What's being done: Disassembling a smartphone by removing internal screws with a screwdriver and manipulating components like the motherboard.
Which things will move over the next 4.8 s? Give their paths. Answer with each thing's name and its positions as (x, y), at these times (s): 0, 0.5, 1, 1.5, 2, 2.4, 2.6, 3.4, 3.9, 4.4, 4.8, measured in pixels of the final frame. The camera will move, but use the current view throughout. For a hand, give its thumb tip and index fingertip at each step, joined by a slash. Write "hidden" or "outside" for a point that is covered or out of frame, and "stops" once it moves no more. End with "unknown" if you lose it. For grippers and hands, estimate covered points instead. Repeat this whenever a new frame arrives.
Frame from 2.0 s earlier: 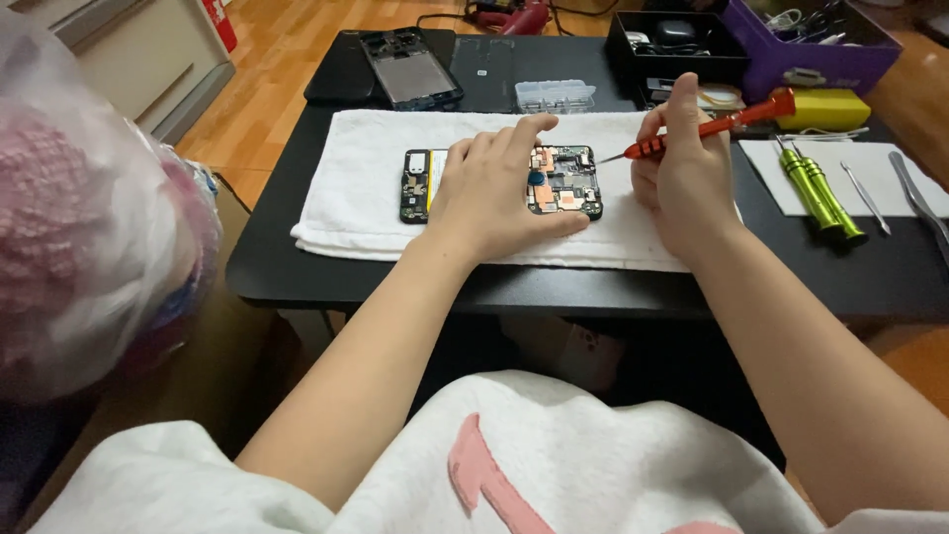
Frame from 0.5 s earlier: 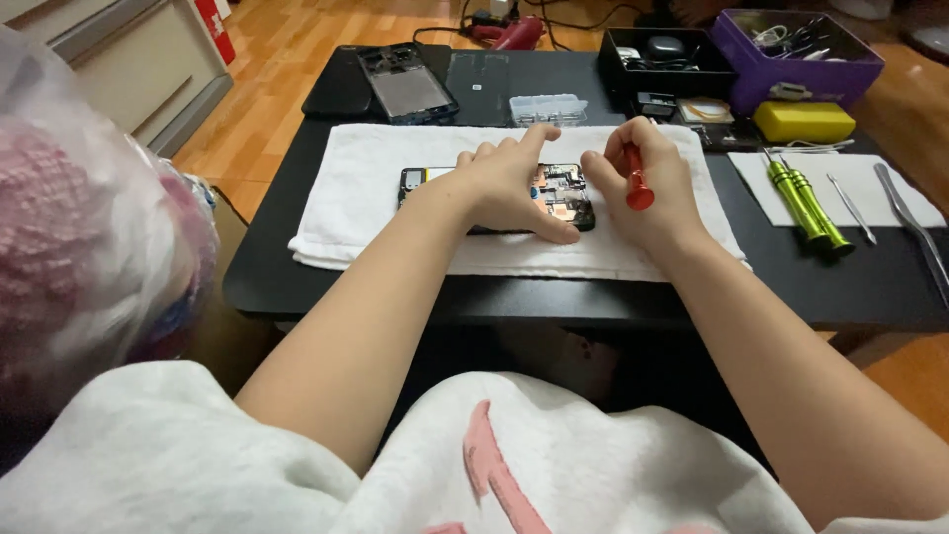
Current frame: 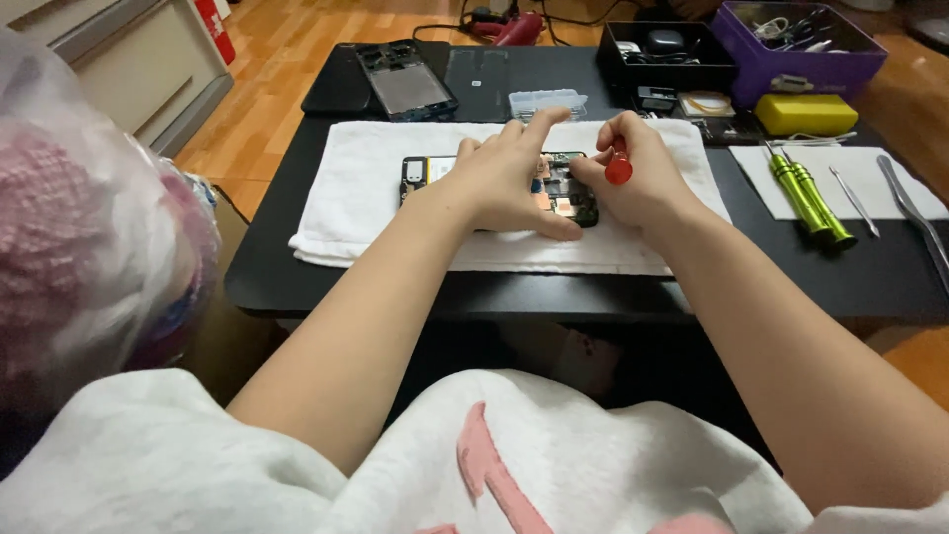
red precision screwdriver: (618, 160) (639, 161) (670, 161) (701, 143) (659, 157) (653, 106) (619, 78) (594, 87) (587, 93) stops
opened smartphone with exposed motherboard: (500, 190) (521, 182) (516, 191) stops
left hand: (583, 240)/(567, 116) (558, 226)/(523, 118) (559, 229)/(508, 179) (566, 195)/(533, 159) (555, 191)/(529, 153) (539, 181)/(529, 159) (524, 174)/(529, 155) stops
right hand: (577, 167)/(596, 152) (605, 157)/(631, 147) (630, 140)/(647, 138) (653, 108)/(625, 114) (593, 152)/(610, 135) (604, 112)/(604, 124) (581, 86)/(583, 117) (560, 100)/(568, 133) stops

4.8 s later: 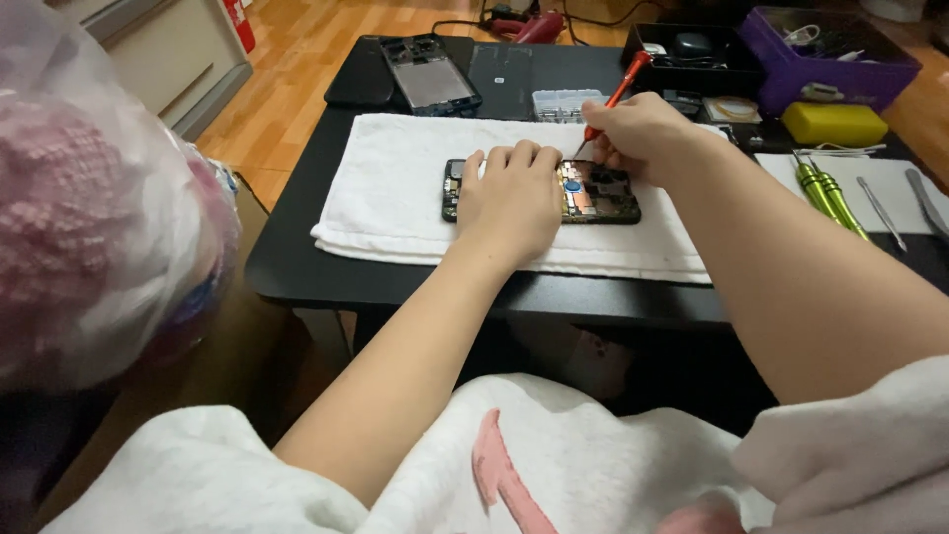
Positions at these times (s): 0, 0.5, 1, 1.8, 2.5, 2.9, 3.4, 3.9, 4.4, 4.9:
red precision screwdriver: (614, 99) (648, 141) (594, 157) (603, 157) (600, 170) (603, 176) (618, 156) (699, 110) (783, 87) (750, 89)
small blue fingerprint sensor: (572, 185) (572, 185) (572, 185) (583, 194) (584, 198) (583, 200) (586, 202) (629, 144) (734, 114) hidden
right hand: (585, 104)/(591, 136) (601, 131)/(607, 123) (568, 175)/(560, 142) (589, 179)/(586, 147) (578, 180)/(585, 164) (582, 179)/(588, 163) (588, 166)/(597, 153) (661, 124)/(678, 96) (766, 93)/(808, 71) (733, 96)/(762, 79)

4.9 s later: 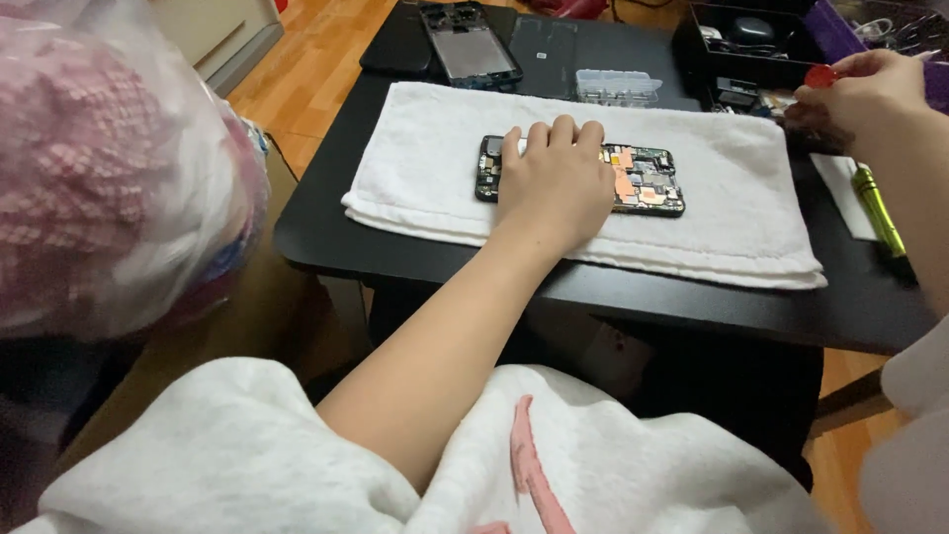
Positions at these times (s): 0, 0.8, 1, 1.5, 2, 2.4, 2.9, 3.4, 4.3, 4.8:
red precision screwdriver: (813, 83) (874, 64) (884, 67) (844, 63) (755, 111) (745, 117) (752, 113) (738, 165) (724, 206) (732, 210)
left hand: (600, 161)/(592, 141) (600, 161)/(594, 141) (598, 162)/(592, 145) (596, 160)/(590, 144) (597, 159)/(596, 138) (570, 151)/(595, 119) (581, 151)/(595, 130) (589, 158)/(596, 146) stops
right hand: (792, 89)/(828, 73) (833, 79)/(843, 75) (835, 84)/(840, 82) (795, 52)/(780, 59) (725, 93)/(708, 136) (704, 96)/(712, 122) (720, 88)/(712, 132) (682, 149)/(681, 168) (653, 183)/(658, 193) (665, 182)/(649, 182)

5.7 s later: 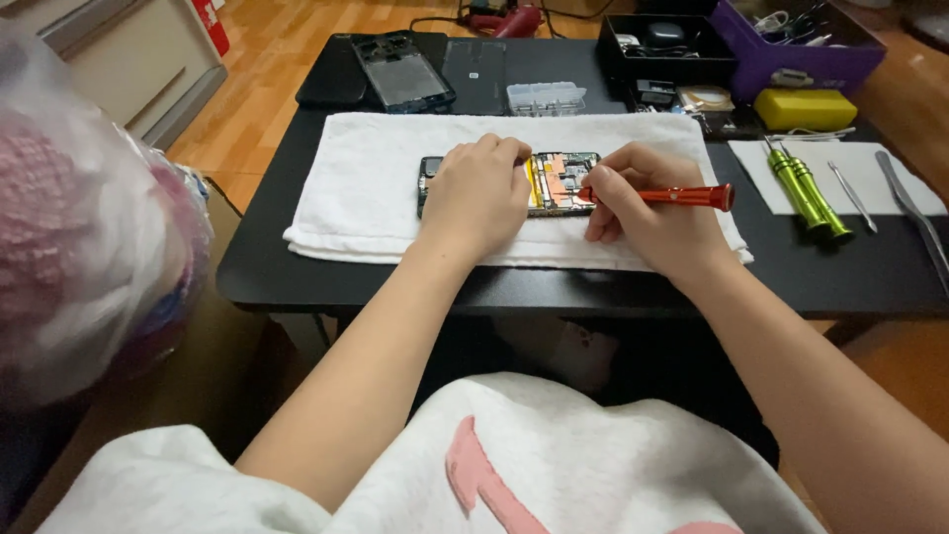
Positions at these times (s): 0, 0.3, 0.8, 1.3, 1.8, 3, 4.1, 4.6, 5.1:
red precision screwdriver: (649, 196) (653, 193) (656, 146) (641, 146) (639, 150) (639, 156) (641, 152) (640, 159) (638, 220)
left hand: (515, 168)/(523, 154) (515, 167)/(523, 155) (516, 168)/(525, 156) (517, 168)/(525, 154) (519, 169)/(525, 157) (547, 205)/(533, 154) (551, 204)/(528, 152) unknown
right hand: (592, 171)/(581, 183) (593, 170)/(585, 187) (590, 124)/(596, 163) (585, 129)/(612, 168) (584, 136)/(587, 165) (585, 141)/(612, 174) (595, 126)/(597, 156) (583, 144)/(585, 171) (572, 198)/(573, 197)

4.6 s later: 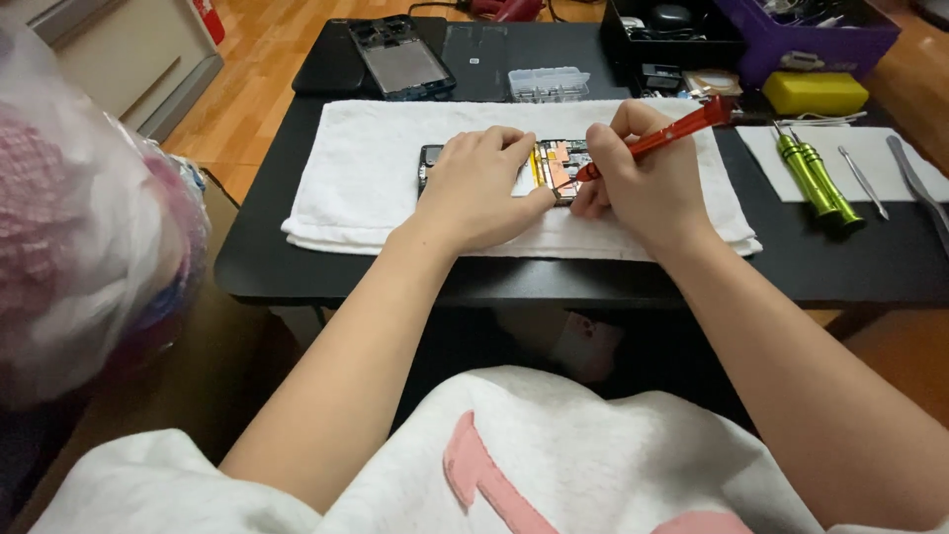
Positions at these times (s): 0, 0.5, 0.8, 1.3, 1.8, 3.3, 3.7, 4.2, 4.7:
red precision screwdriver: (648, 144) (645, 208) (636, 218) (621, 243) (627, 248) (650, 173) (654, 174) (662, 171) (662, 183)
right hand: (588, 129)/(591, 157) (577, 186)/(578, 184) (582, 190)/(582, 195) (575, 211)/(558, 214) (574, 220)/(570, 220) (586, 152)/(600, 164) (587, 162)/(597, 164) (596, 162)/(600, 168) (603, 170)/(603, 182)

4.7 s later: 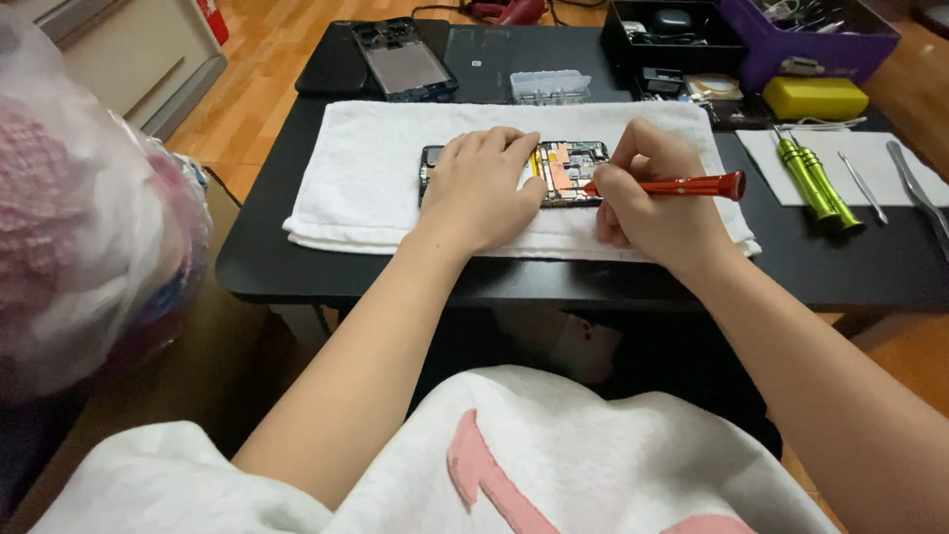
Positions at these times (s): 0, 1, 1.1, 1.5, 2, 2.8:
red precision screwdriver: (660, 187) (647, 197) (643, 199) (642, 195) (702, 159) hidden
left hand: (535, 180)/(536, 138) (536, 178)/(538, 140) (536, 179)/(538, 142) (533, 177)/(536, 142) (548, 189)/(534, 140) (551, 186)/(524, 179)
right hand: (602, 174)/(602, 186) (589, 184)/(588, 195) (588, 181)/(587, 193) (583, 173)/(587, 185) (646, 133)/(653, 127) (594, 168)/(566, 144)

